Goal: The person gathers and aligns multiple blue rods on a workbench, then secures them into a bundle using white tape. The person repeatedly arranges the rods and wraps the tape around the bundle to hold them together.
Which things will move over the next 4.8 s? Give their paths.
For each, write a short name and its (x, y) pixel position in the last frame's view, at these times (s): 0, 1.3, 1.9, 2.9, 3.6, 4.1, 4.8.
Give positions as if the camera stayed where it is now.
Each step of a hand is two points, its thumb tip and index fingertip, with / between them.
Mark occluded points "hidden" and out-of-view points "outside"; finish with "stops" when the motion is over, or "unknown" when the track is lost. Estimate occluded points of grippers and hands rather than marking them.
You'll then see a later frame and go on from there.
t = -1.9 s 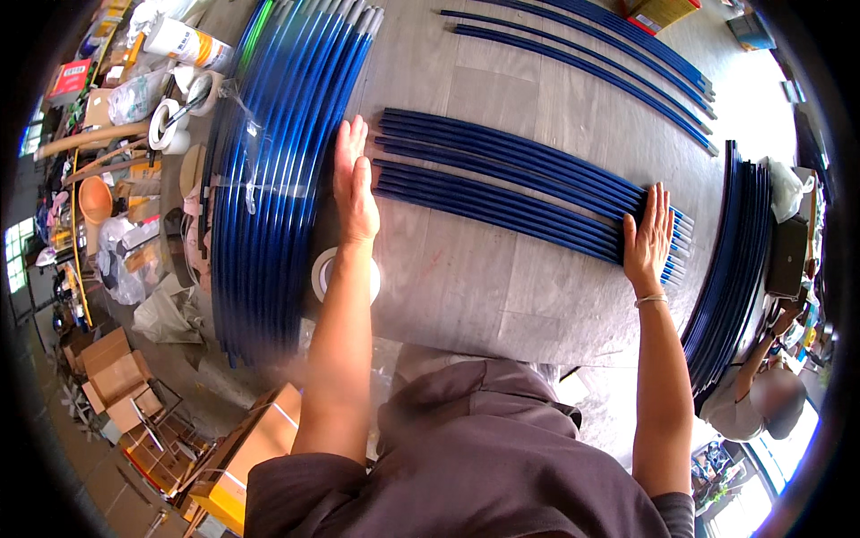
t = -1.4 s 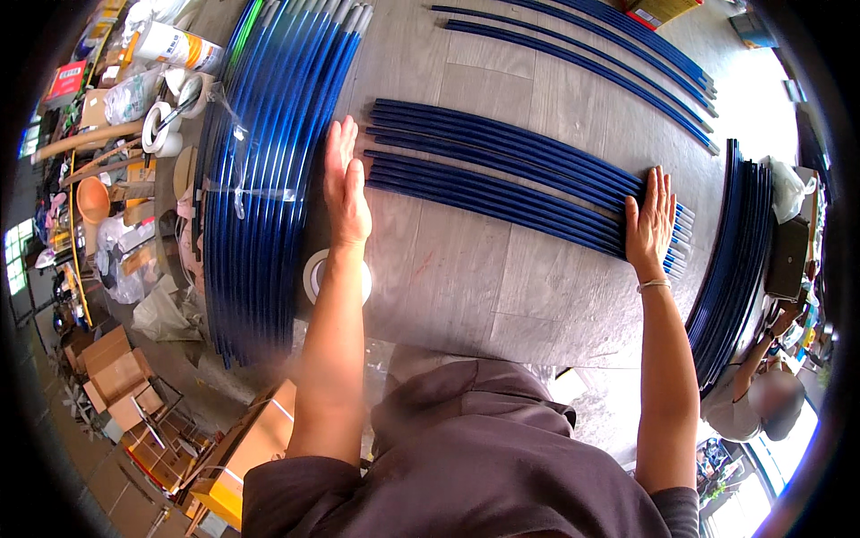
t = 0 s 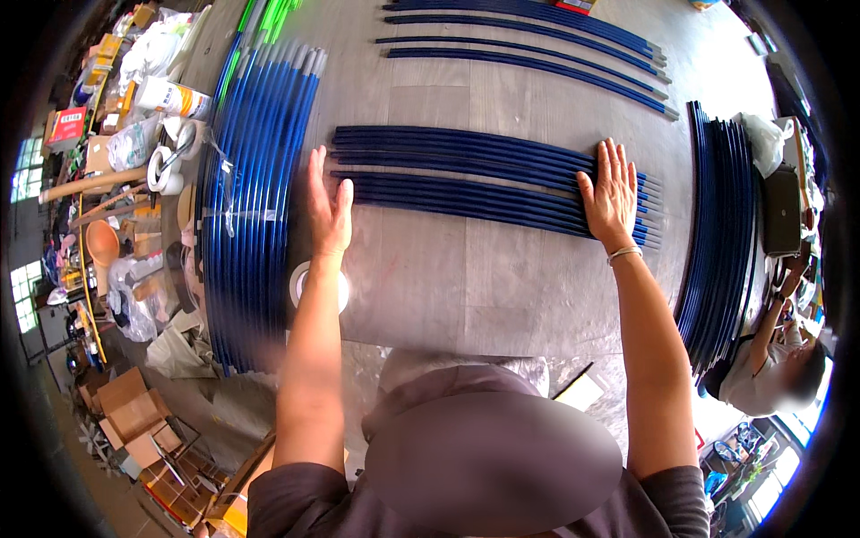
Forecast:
bunch of blue rods: (492, 176) (509, 211) (583, 201) (692, 232) (695, 232) hidden hidden
left hand: (347, 182)/(315, 149) (392, 183)/(402, 166) (466, 167)/(515, 117) (448, 209)/(456, 174) unknown

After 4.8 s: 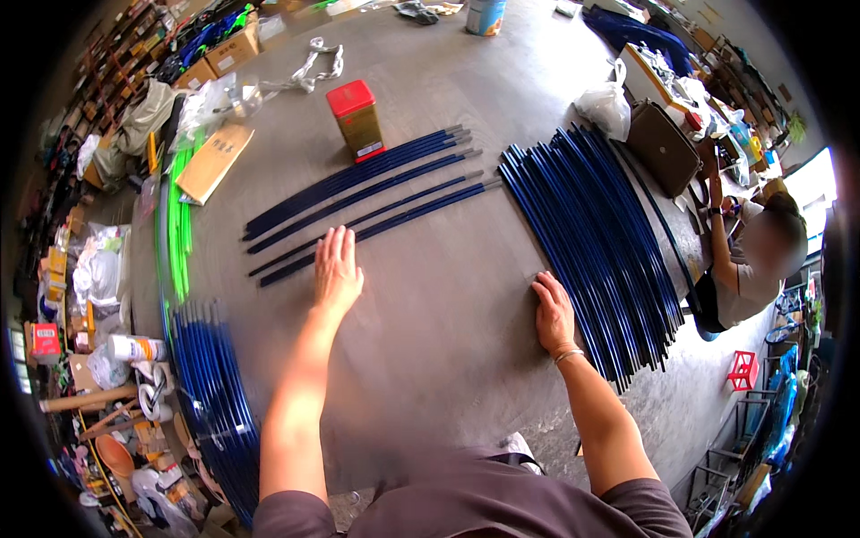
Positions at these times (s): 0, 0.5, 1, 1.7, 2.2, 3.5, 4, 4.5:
bunch of blue rods: (360, 195) (369, 191) (374, 200) (379, 307) (381, 325) (378, 339) (371, 331) (365, 329)
left hand: (354, 268)/(348, 230) (334, 196)/(315, 181) (339, 203)/(327, 197) (341, 315)/(328, 301) (357, 327)/(327, 298) (397, 349)/(361, 323) (389, 334)/(355, 311) (389, 332)/(357, 307)
right hand: (546, 303)/(535, 285) (543, 311)/(535, 290) (543, 310)/(535, 289) (546, 301)/(537, 281) (546, 298)/(538, 279) (539, 259)/(546, 246) (507, 236)/(510, 223) (491, 234)/(494, 220)

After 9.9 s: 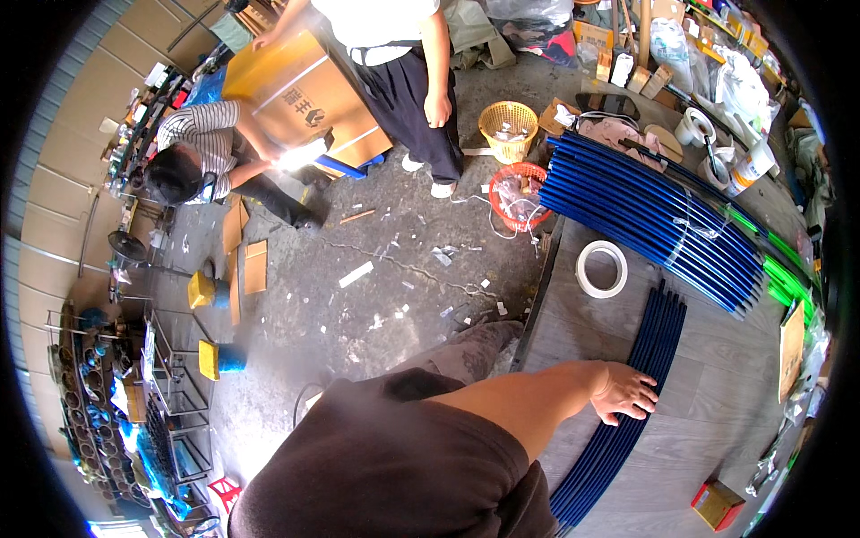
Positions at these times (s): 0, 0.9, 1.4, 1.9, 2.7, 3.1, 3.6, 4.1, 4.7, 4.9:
bunch of blue rods: (629, 413) (629, 414) (629, 415) (630, 415) (629, 415) (627, 417) (622, 422) (615, 417) (607, 425) (608, 433)
left hand: (616, 428)/(646, 416) (616, 429)/(646, 416) (615, 428)/(647, 417) (615, 429)/(646, 417) (615, 428)/(646, 417) (614, 428)/(646, 419) (611, 430)/(642, 419) (608, 408)/(640, 406) (611, 392)/(644, 399) (613, 392)/(645, 400)
right hand: (592, 518)/(598, 524) (596, 515)/(601, 521) (598, 513)/(604, 519) (601, 510)/(606, 516) (606, 501)/(612, 508) (600, 504)/(605, 512) (583, 511)/(588, 519) (532, 537)/outside outside outside

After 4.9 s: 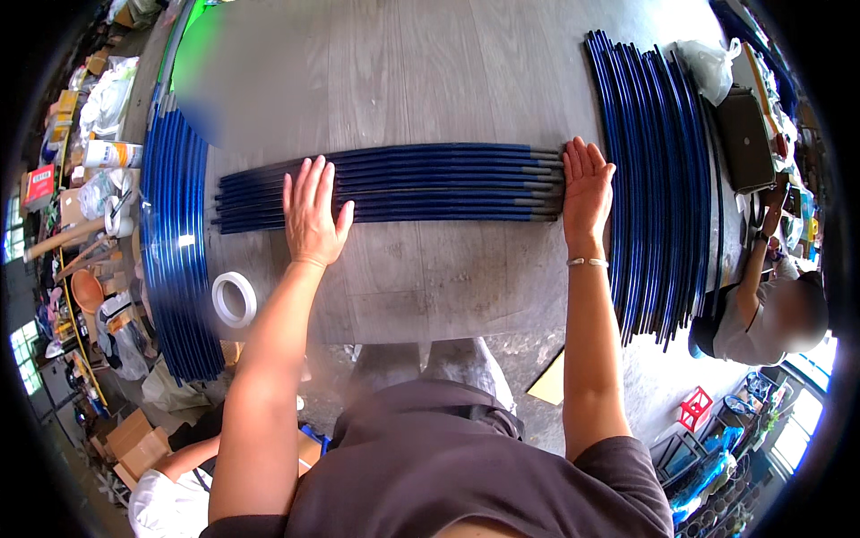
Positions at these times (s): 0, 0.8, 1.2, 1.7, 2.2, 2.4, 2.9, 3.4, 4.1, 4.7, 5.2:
bunch of blue rods: (390, 182) (390, 183) (390, 163) (389, 162) (389, 174) (388, 173) (389, 173) (385, 173) (387, 158) stops
left hand: (347, 202)/(331, 161) (347, 203)/(329, 158) (347, 162)/(327, 120) (349, 156)/(329, 116) (347, 182)/(328, 137) (346, 180)/(327, 136) (346, 181)/(328, 135) (348, 182)/(329, 136) (352, 146)/(329, 106) unknown
right hand: (612, 161)/(588, 141) (459, 318)/(466, 280) (459, 316)/(466, 284) (461, 319)/(467, 287) (460, 317)/(466, 284) (461, 315)/(467, 282) (395, 305)/(390, 264) (481, 277)/(484, 271) (480, 284)/(489, 285) stops

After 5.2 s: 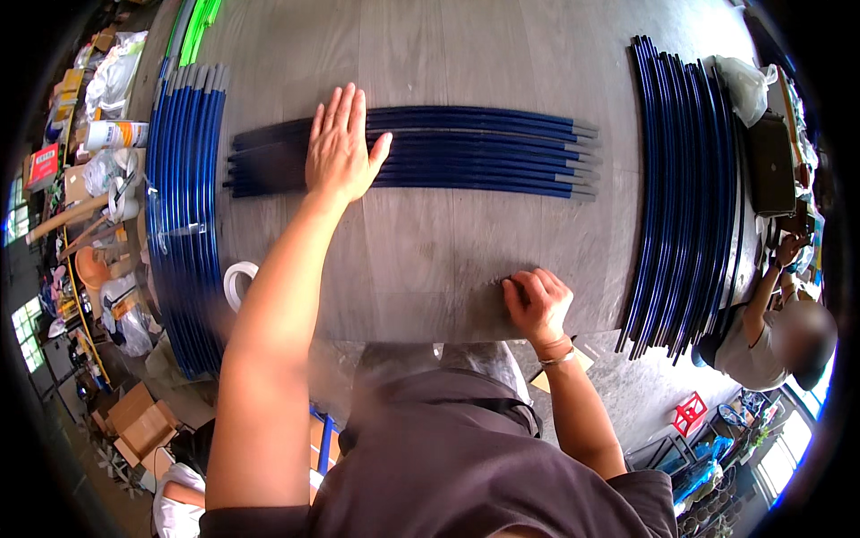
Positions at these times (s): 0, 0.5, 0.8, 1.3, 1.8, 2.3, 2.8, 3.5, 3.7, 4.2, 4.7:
bunch of blue rods: (411, 147) (407, 139) (397, 140) (410, 142) (377, 149) (372, 157) (385, 152) (415, 165) (409, 205) (597, 189) (669, 204)
left hand: (386, 133)/(359, 89) (393, 114)/(367, 76) (398, 117)/(371, 77) (413, 116)/(384, 77) (224, 185)/(216, 158) (217, 213)/(217, 185) (268, 202)/(232, 172) (311, 167)/(322, 141) (313, 183)/(323, 159) (405, 263)/(435, 220) (457, 294)/(478, 252)
right hand: (507, 284)/(517, 282) (446, 216)/(490, 169) (441, 206)/(462, 165) (542, 125)/(568, 94) (541, 150)/(570, 115) (549, 168)/(575, 131) (548, 153)/(574, 117) (502, 218)/(522, 161) (518, 253)/(518, 227) (603, 329)/(624, 311) (655, 303)/(690, 288)

